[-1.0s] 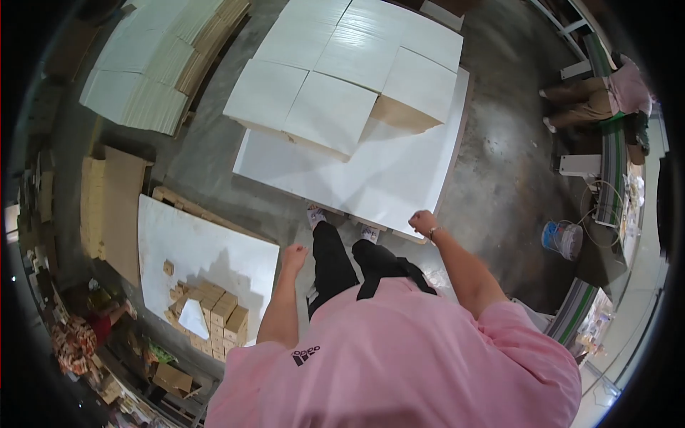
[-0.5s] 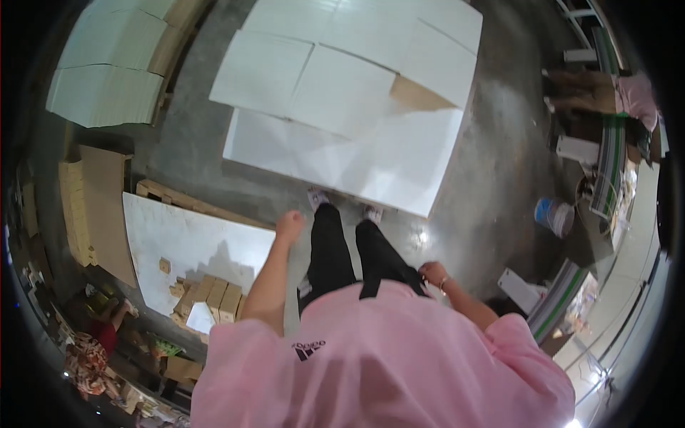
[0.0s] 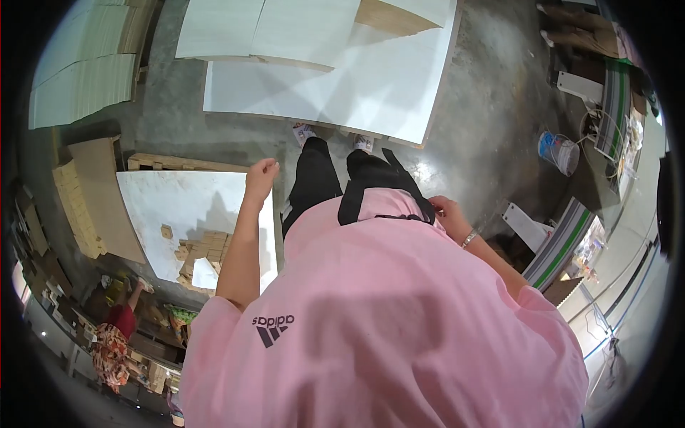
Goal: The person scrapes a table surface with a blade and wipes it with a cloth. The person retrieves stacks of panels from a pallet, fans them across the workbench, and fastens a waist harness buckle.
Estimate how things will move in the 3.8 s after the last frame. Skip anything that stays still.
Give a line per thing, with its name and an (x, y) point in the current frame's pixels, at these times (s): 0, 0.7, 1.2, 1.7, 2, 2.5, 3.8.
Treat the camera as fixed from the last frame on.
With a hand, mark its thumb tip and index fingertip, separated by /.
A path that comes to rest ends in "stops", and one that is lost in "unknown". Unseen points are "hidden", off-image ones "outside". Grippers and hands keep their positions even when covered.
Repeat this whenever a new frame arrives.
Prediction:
left hand: (277, 165)/(275, 161) (318, 184)/(312, 173) (329, 187)/(321, 175) (338, 186)/(330, 173) (336, 187)/(328, 173) (355, 218)/(352, 198) (400, 262)/(404, 248)
right hand: (429, 209)/(426, 203) (471, 237)/(468, 229) (471, 232)/(467, 224) (462, 244)/(456, 234) (447, 245)/(443, 235) (468, 271)/(462, 265) (468, 237)/(481, 245)

